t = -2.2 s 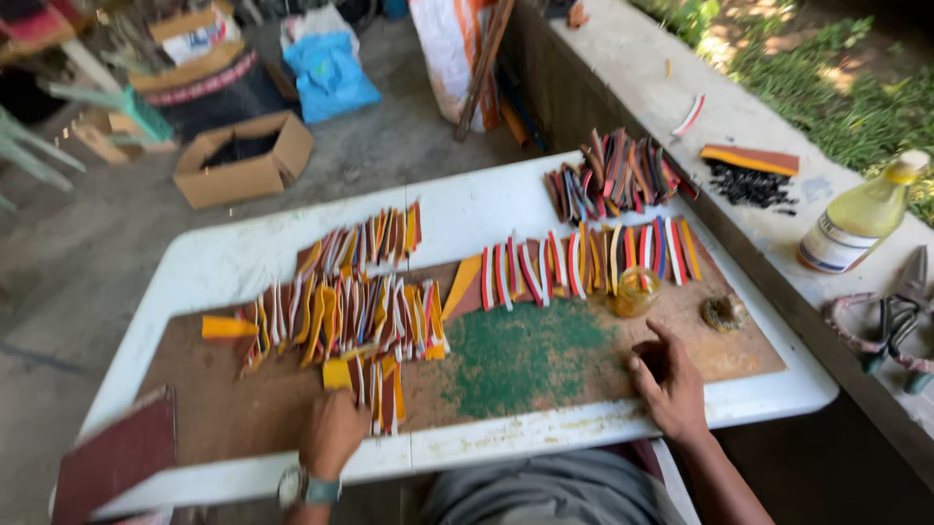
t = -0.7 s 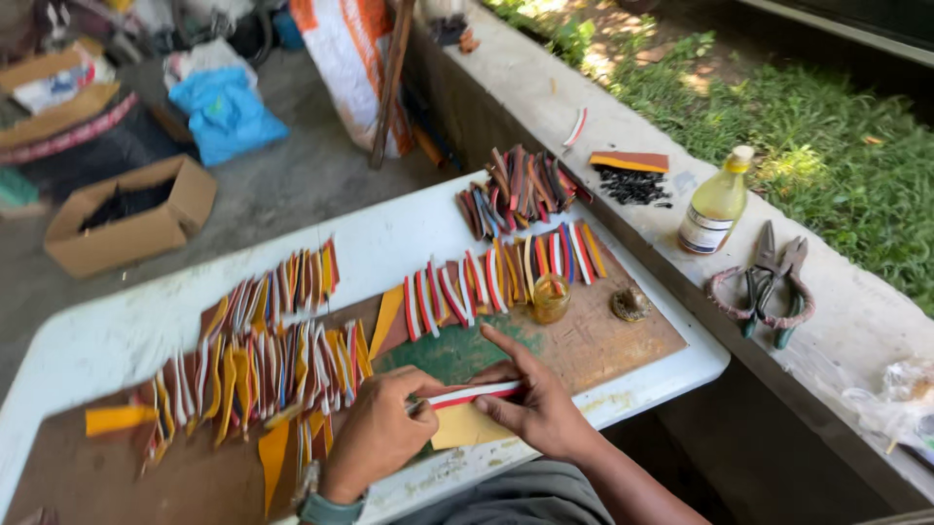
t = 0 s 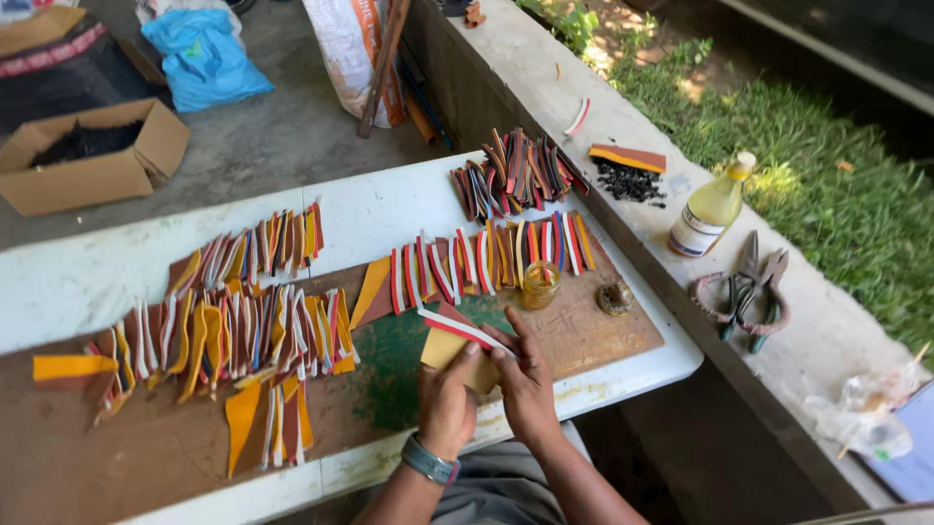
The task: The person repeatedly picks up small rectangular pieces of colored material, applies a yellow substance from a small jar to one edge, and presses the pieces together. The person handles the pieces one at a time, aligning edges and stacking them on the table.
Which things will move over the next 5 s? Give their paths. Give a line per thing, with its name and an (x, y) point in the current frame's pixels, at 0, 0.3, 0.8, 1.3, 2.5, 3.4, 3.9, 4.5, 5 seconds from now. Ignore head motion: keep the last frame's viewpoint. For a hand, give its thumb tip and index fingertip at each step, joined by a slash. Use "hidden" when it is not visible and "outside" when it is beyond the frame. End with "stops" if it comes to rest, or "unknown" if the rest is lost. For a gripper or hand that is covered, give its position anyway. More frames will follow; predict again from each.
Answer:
tan leather stack with red and white edge: (455, 343) (454, 334) (452, 363) (463, 369) (453, 400) (450, 404) (442, 397) (445, 412) (447, 415)
left hand: (474, 349)/(462, 320) (469, 337)/(455, 309) (431, 363)/(435, 362) (441, 371)/(445, 371) (449, 402)/(474, 369) (452, 411)/(464, 384) (439, 392)/(451, 386) (447, 407)/(457, 390) (447, 410)/(459, 397)
right hand: (497, 349)/(510, 310) (502, 353)/(518, 313) (535, 299)/(532, 265) (541, 313)/(535, 283) (520, 398)/(488, 342) (472, 365)/(463, 298) (492, 354)/(485, 302) (474, 353)/(472, 298) (474, 353)/(469, 304)

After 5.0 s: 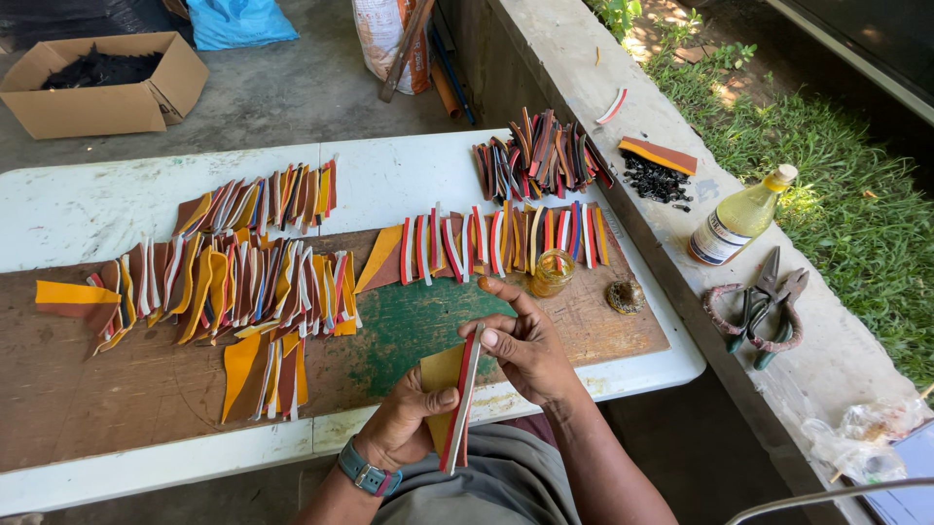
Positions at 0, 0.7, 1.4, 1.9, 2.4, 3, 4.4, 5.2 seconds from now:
tan leather stack with red and white edge: (452, 394) (450, 399) (441, 402) (444, 396) (432, 363) (456, 358) (451, 374) (448, 377)
left hand: (453, 389)/(465, 378) (447, 396)/(462, 384) (435, 397)/(458, 384) (436, 393)/(454, 378) (432, 358)/(441, 345) (450, 356)/(468, 343) (447, 369)/(462, 354) (445, 369)/(457, 355)
right hand: (487, 336)/(486, 286) (499, 391)/(485, 330) (482, 435)/(467, 371) (497, 413)/(488, 351) (555, 304)/(551, 269) (556, 347)/(547, 295) (485, 423)/(474, 363) (493, 441)/(463, 369)

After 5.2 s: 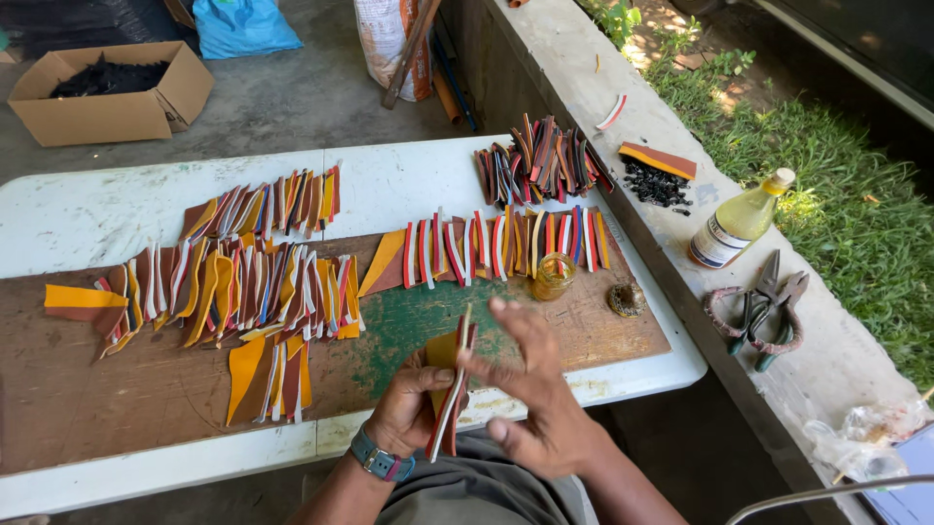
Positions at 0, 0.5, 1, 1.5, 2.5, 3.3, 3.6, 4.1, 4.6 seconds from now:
tan leather stack with red and white edge: (450, 379) (442, 385) (432, 360) (441, 351) (443, 365) (427, 336) (426, 334) (438, 349) (432, 348)
left hand: (446, 371)/(459, 357) (442, 376)/(456, 359) (432, 361)/(440, 350) (439, 347)/(449, 340) (443, 361)/(451, 345) (435, 334)/(435, 308) (435, 333)/(433, 304) (447, 375)/(451, 341) (444, 374)/(447, 347)
right hand: (494, 441)/(465, 370) (472, 434)/(460, 362) (555, 309)/(556, 277) (531, 329)/(536, 289) (490, 427)/(460, 369) (462, 391)/(505, 333) (471, 380)/(515, 325) (488, 417)/(492, 347) (469, 441)/(467, 379)

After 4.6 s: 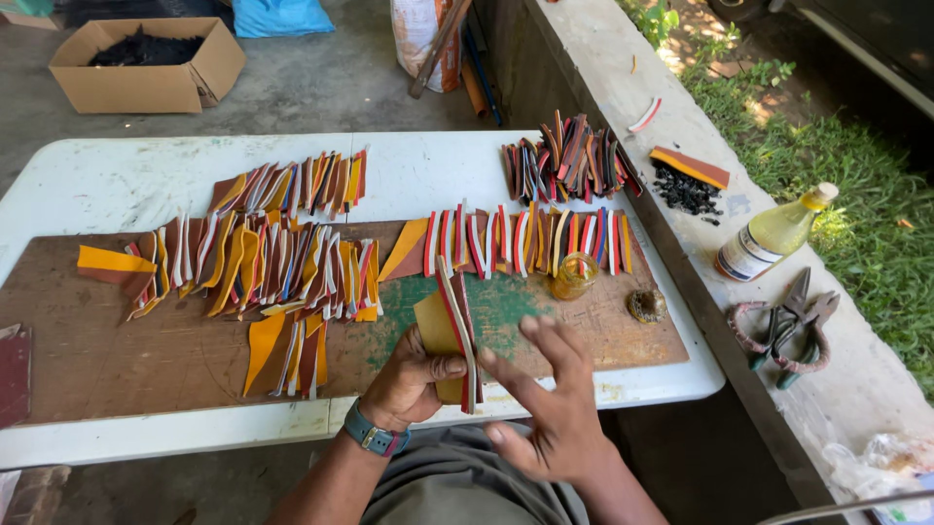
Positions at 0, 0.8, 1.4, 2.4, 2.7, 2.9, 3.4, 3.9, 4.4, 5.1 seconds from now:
tan leather stack with red and white edge: (450, 337) (456, 317) (448, 306) (438, 313) (437, 315) (436, 318) (437, 322) (451, 320) (459, 337) (447, 326)
left hand: (460, 363)/(464, 337) (464, 337)/(468, 315) (464, 330)/(464, 304) (455, 343)/(455, 312) (452, 342)/(453, 316) (448, 342)/(451, 319) (444, 345)/(448, 324) (454, 338)/(463, 321) (461, 359)/(473, 334) (454, 353)/(463, 329)
right hand: (485, 432)/(485, 370) (570, 295)/(579, 275) (495, 452)/(487, 383) (479, 384)/(508, 332) (473, 410)/(482, 356) (473, 437)/(481, 378) (559, 312)/(570, 278) (557, 307)/(562, 277) (490, 415)/(481, 351) (492, 438)/(473, 372)

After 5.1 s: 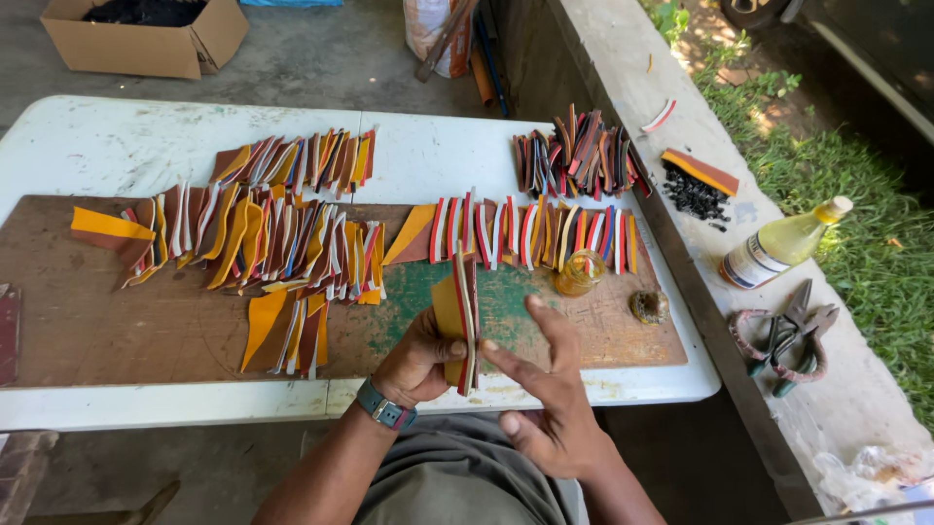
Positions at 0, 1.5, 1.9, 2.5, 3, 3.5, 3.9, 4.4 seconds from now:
tan leather stack with red and white edge: (457, 321) (404, 228) (408, 230) (413, 238) stops
yellow and brown leather stack with white edge: (267, 331) (267, 331) (267, 331) (267, 331) (267, 331) (274, 315) (438, 308) (573, 326)
small glass jar of yellow glue: (579, 274) (579, 274) (579, 274) (618, 322) (633, 330) stops
left hand: (463, 348)/(473, 325) (415, 240)/(404, 222) (418, 242)/(382, 210) (299, 226)/(282, 205) (294, 341)/(276, 329) (261, 348)/(260, 351) (365, 333)/(366, 323) (469, 314)/(469, 277)
right hand: (501, 436)/(484, 368) (592, 420)/(546, 336) (575, 325)/(640, 284) (593, 327)/(660, 286) (639, 340)/(723, 315) (621, 344)/(687, 306) (568, 363)/(641, 304) (532, 337)/(561, 277)

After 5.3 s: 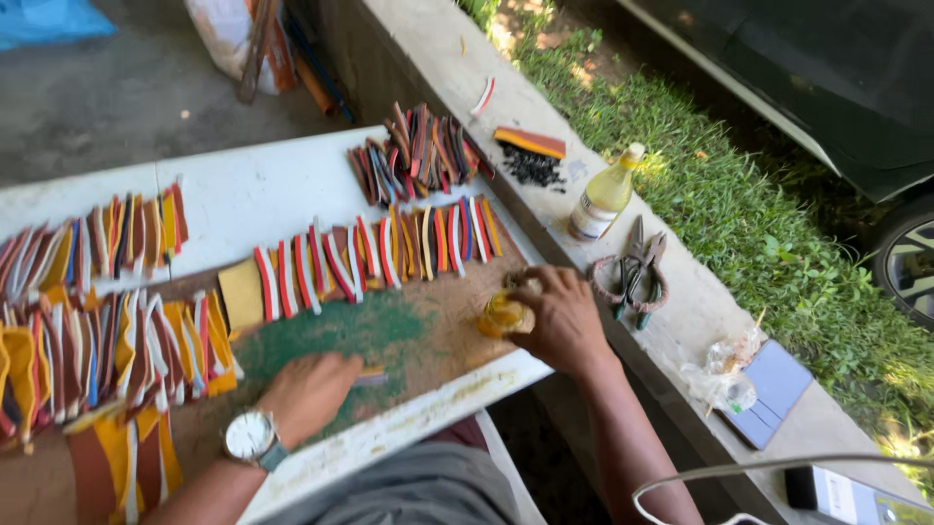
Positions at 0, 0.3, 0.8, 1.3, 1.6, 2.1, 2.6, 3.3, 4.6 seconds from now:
yellow and brown leather stack with white edge: (365, 376) (366, 378) (371, 373) (331, 402) (345, 434) (336, 453) (325, 435) (367, 406) (379, 434)
left hand: (341, 375)/(351, 365) (333, 387)/(340, 385) (338, 378)/(344, 377) (341, 390)/(349, 370) (360, 414)/(368, 386) (357, 426)/(372, 402) (339, 419)/(352, 394) (370, 397)/(383, 378) (386, 413)/(397, 391)
right hand: (506, 338)/(504, 293) (505, 351)/(501, 317) (506, 354)/(501, 322) (515, 372)/(509, 329) (441, 445)/(423, 374) (403, 452)/(382, 392) (460, 365)/(453, 320) (514, 354)/(502, 317) (427, 468)/(412, 404)

